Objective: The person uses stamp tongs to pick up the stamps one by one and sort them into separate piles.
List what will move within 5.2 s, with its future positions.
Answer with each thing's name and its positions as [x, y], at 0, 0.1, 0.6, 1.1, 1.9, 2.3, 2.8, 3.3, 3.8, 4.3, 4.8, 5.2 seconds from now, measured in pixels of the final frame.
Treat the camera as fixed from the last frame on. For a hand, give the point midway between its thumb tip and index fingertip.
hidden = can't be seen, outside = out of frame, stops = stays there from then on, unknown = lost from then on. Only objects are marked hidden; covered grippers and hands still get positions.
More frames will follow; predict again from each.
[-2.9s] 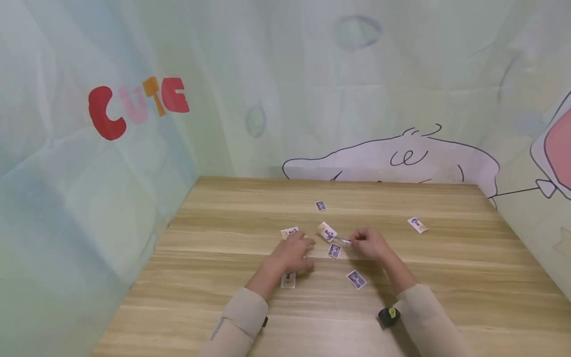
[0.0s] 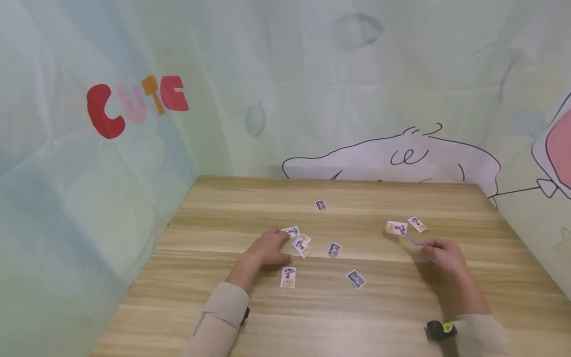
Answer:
metal stamp tongs: [413, 242] [417, 242] [428, 245] [437, 241] [437, 240] [440, 241] [440, 248] [444, 243] [436, 245] [415, 242] [400, 240] [382, 238]
cream illustrated stamp: [396, 228] [400, 229] [411, 231] [421, 228] stops
right hand: [408, 246] [411, 247] [422, 249] [430, 246] [431, 244] [435, 247] [435, 254] [441, 251] [432, 252] [412, 249] [394, 245] [378, 243]

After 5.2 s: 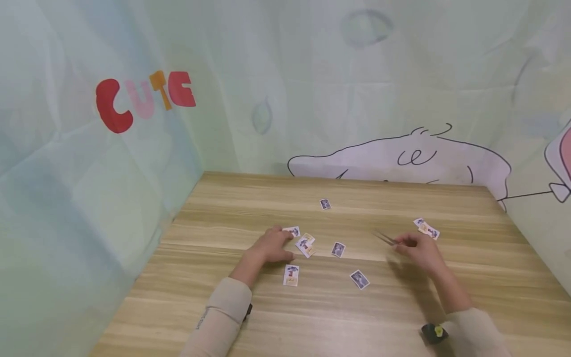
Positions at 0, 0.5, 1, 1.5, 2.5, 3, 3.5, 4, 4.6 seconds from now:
metal stamp tongs: [387, 239] [369, 235] [353, 235] [339, 231] [317, 230] [312, 231] stops
right hand: [383, 243] [365, 240] [349, 238] [338, 234] [315, 232] [311, 233] stops

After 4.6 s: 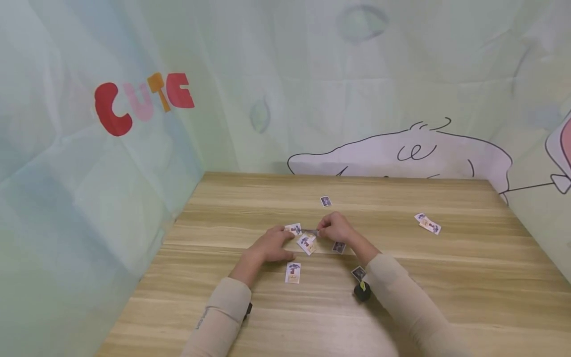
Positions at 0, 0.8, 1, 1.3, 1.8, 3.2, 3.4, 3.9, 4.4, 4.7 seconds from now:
metal stamp tongs: [310, 231] [314, 229] [315, 229] [322, 229] [331, 227] [364, 235] [369, 237] [385, 237] [402, 238] [414, 238]
cream illustrated stamp: [293, 229] [295, 226] [296, 226] [303, 225] [312, 223] [344, 227] [348, 228] [366, 228] [383, 225] [394, 225]
left hand: [284, 244] [286, 245] [287, 247] [289, 250] [292, 254] [300, 261] [300, 261] [300, 261] [296, 262] [295, 261]
right hand: [307, 231] [312, 229] [313, 230] [319, 230] [329, 230] [360, 238] [365, 240] [382, 241] [400, 242] [410, 243]

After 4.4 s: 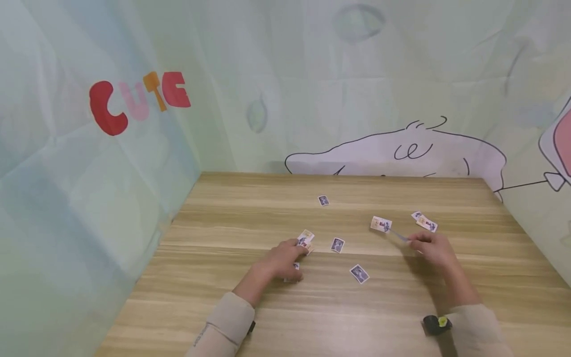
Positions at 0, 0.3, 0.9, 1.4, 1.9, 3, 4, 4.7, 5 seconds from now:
metal stamp tongs: [400, 236] [411, 236] [428, 237] [441, 240] [442, 240] [449, 244] [422, 240] [380, 243] [368, 247]
cream illustrated stamp: [381, 224] [392, 223] [409, 222] [421, 224] stops
right hand: [397, 240] [407, 241] [424, 242] [436, 244] [438, 243] [444, 249] [416, 246] [379, 248] [368, 252]

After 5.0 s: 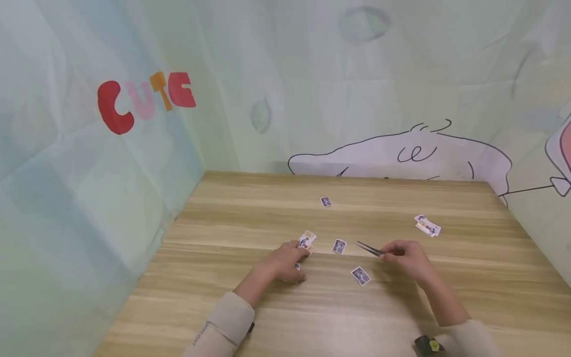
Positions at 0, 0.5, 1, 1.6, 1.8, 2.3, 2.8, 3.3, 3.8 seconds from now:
metal stamp tongs: [370, 249] [356, 251] [341, 252] [331, 254] stops
right hand: [370, 253] [355, 254] [341, 256] [330, 257] [329, 257] [323, 255] [323, 254] [324, 255] [328, 254]

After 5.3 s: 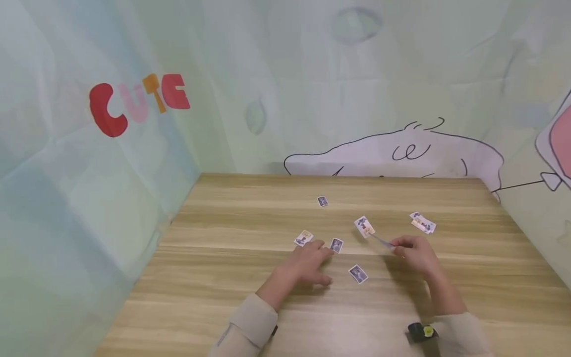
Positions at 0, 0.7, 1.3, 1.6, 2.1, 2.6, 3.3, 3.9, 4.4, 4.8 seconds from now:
metal stamp tongs: [384, 242] [412, 242] [429, 243] [437, 243] [445, 244] [447, 246] [444, 249] [442, 251] [427, 247] [419, 244]
cream illustrated stamp: [365, 227] [396, 224] [412, 224] [422, 225] [430, 228] stops
right hand: [381, 247] [409, 247] [424, 247] [433, 248] [440, 251] [442, 252] unknown

